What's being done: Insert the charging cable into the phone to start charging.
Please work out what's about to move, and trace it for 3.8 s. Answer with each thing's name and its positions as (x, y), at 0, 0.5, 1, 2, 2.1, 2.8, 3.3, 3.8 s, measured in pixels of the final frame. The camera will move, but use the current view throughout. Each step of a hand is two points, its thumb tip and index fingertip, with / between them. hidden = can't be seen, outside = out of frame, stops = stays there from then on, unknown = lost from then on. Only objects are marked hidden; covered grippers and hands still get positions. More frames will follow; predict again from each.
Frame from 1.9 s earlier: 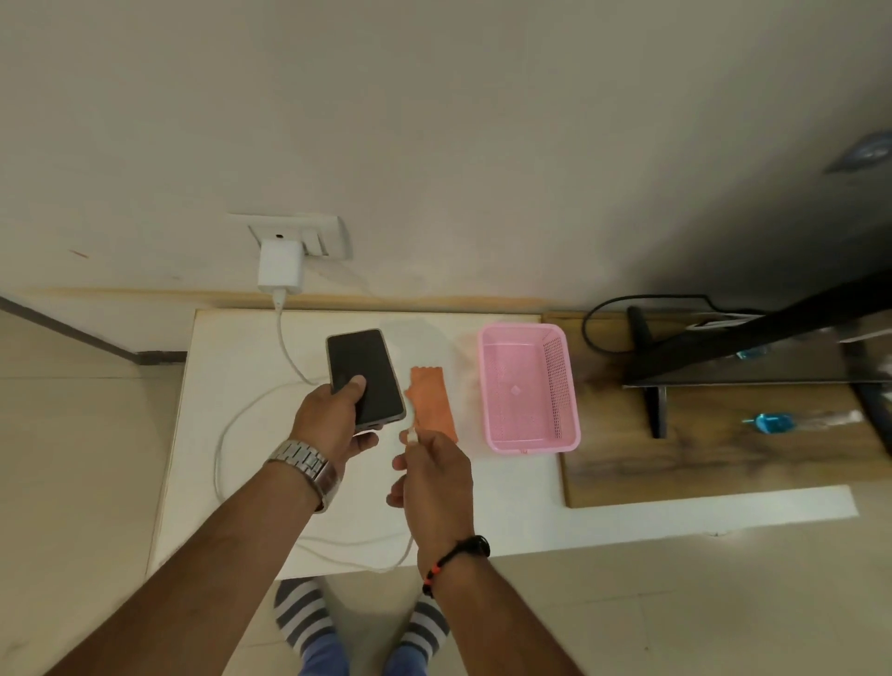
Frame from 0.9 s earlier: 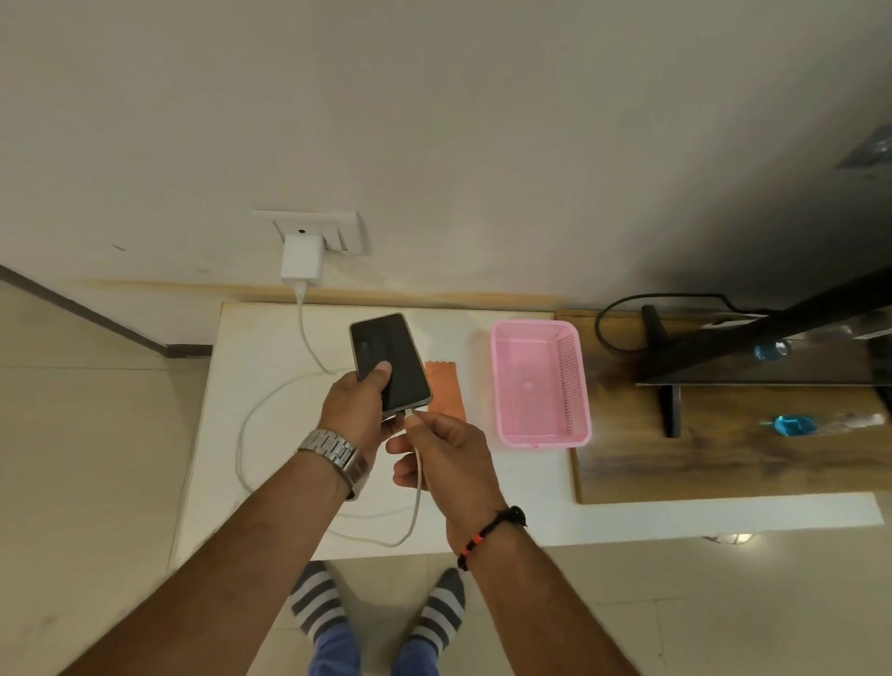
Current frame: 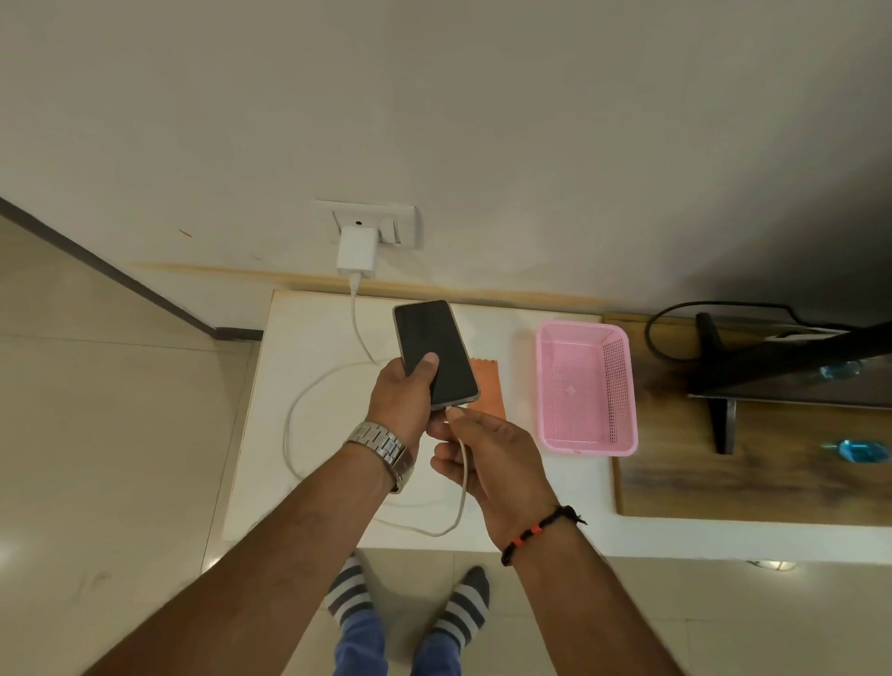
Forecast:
black smartphone: (435, 351) (441, 342) (433, 355) (408, 386) (408, 385) (391, 385) stops
white charging cable: (286, 439) (287, 438) (279, 439) (243, 449) stops
left hand: (429, 352)/(435, 362) (431, 347)/(431, 354) (426, 373)/(430, 370) (385, 406)/(402, 403) (385, 406)/(402, 405) (374, 406)/(378, 397) (361, 405)/(371, 408) (376, 438)/(383, 440)
right hand: (452, 412)/(437, 412) (454, 407)/(446, 403) (447, 415)/(446, 415) (435, 407)/(441, 396) (434, 406)/(441, 395) (437, 398)/(446, 391) (450, 414)/(442, 422) (408, 468)/(414, 478)

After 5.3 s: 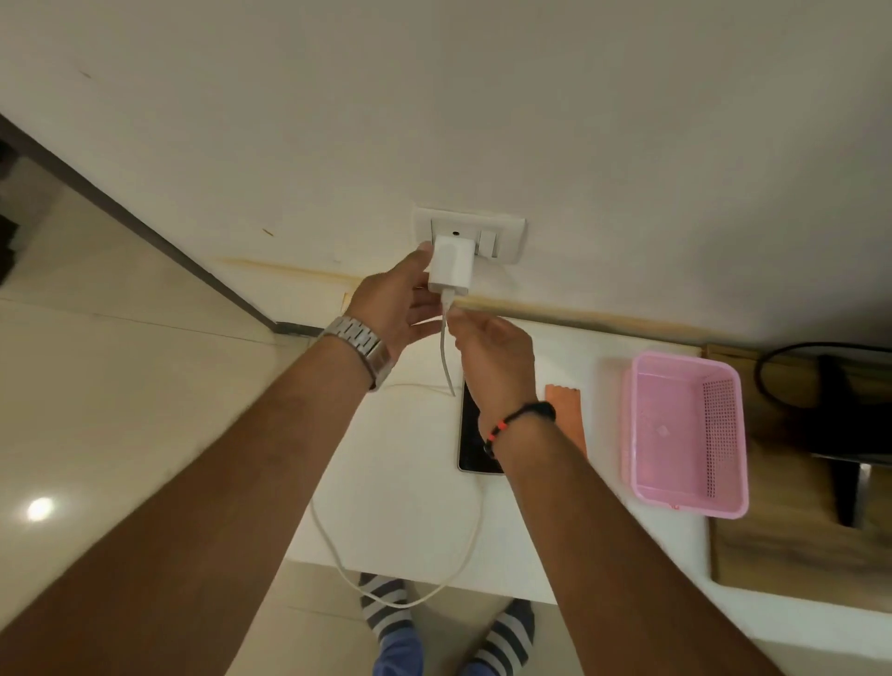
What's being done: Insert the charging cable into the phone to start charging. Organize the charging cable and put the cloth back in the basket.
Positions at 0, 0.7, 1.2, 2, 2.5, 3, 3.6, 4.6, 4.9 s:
left hand: (434, 248)/(445, 281) (448, 264)/(449, 286) (398, 243)/(423, 291) (380, 289)/(407, 325) (367, 336)/(383, 346) (355, 365)/(370, 375) (359, 371)/(374, 383) (378, 398)/(383, 400) (344, 410)/(340, 396)
right hand: (452, 314)/(448, 340) (437, 313)/(438, 318) (497, 311)/(487, 308) (513, 267)/(496, 247) (565, 394)/(549, 396) (576, 496)/(563, 496) (574, 506)/(560, 507) (526, 491)/(519, 499) (518, 478)/(512, 487)

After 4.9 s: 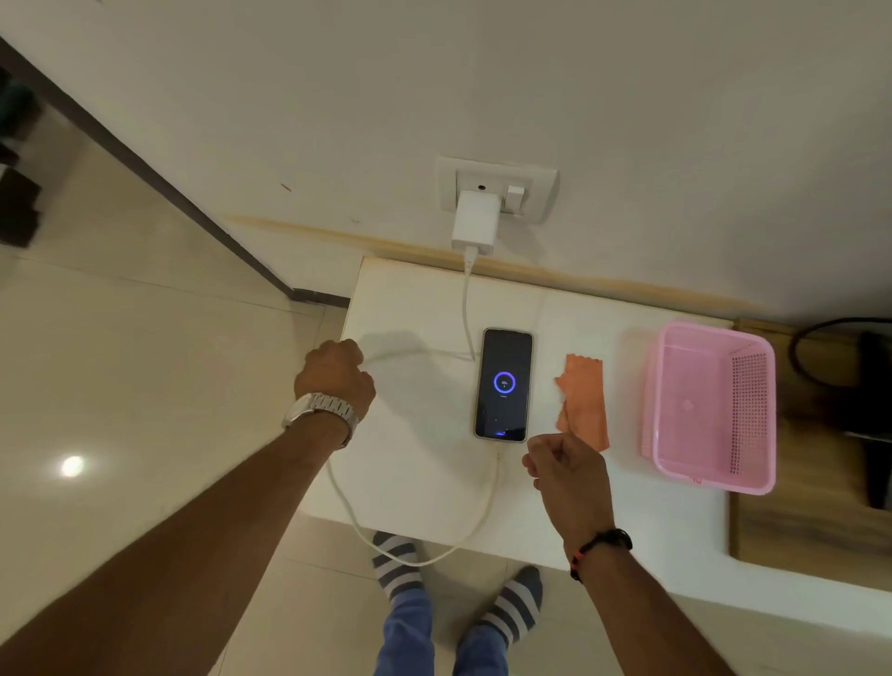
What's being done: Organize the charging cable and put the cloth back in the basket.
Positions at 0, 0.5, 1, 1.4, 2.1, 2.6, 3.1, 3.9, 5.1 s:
white charging cable: (329, 466) (326, 428) (330, 344) (344, 325) (322, 352) (322, 352) (319, 343) (328, 354) (329, 357)
left hand: (361, 372)/(357, 358) (346, 368)/(343, 365) (333, 277)/(337, 285) (348, 273)/(344, 276) (450, 409)/(462, 387) (373, 323)/(366, 309) (353, 258)/(343, 277) (345, 302)/(351, 308) (450, 404)/(448, 407)
right hand: (537, 444)/(530, 453) (489, 486)/(506, 490) (485, 487)/(484, 486) (468, 482)/(471, 481) (533, 428)/(535, 409) (519, 408)/(519, 397) (461, 449)/(470, 466) (469, 455)/(474, 448) (471, 435)/(472, 439)

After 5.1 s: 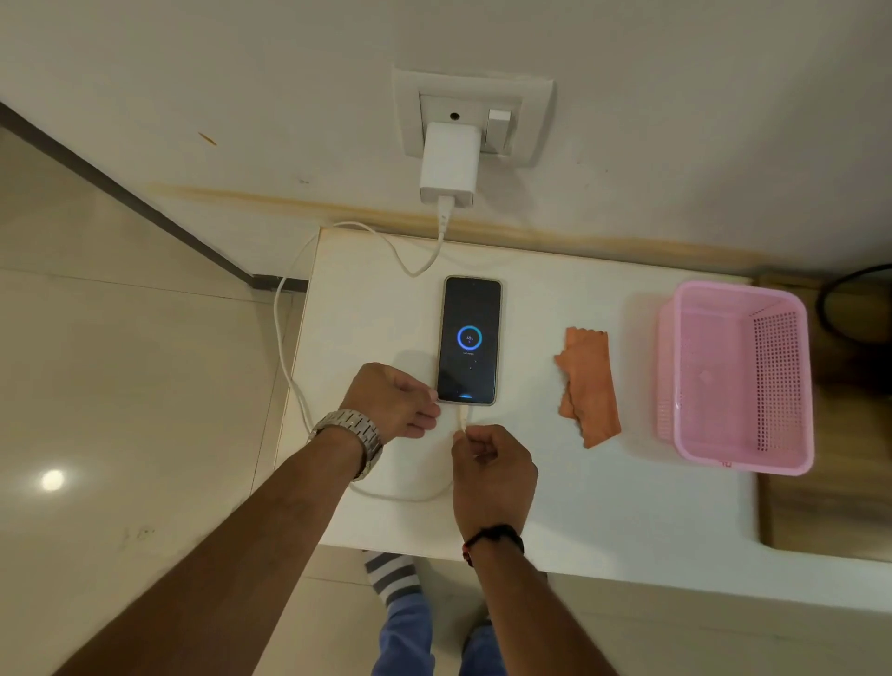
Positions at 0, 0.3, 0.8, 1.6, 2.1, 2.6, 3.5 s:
white charging cable: (280, 351) (276, 349) (276, 349) (236, 402) stops
orange cloth: (588, 386) (588, 386) (588, 386) (588, 386) (588, 386) (588, 386) (608, 392)
left hand: (435, 396)/(433, 400) (429, 400)/(432, 405) (411, 487)/(405, 476) (412, 570)/(413, 558) (424, 556)/(415, 532) (496, 475)/(494, 475) (607, 346)/(589, 353)
right hand: (461, 430)/(463, 435) (459, 428)/(463, 433) (457, 426)/(464, 433) (458, 426)/(464, 431) (458, 426)/(465, 430) (579, 432)/(588, 429) (616, 422)/(625, 429)

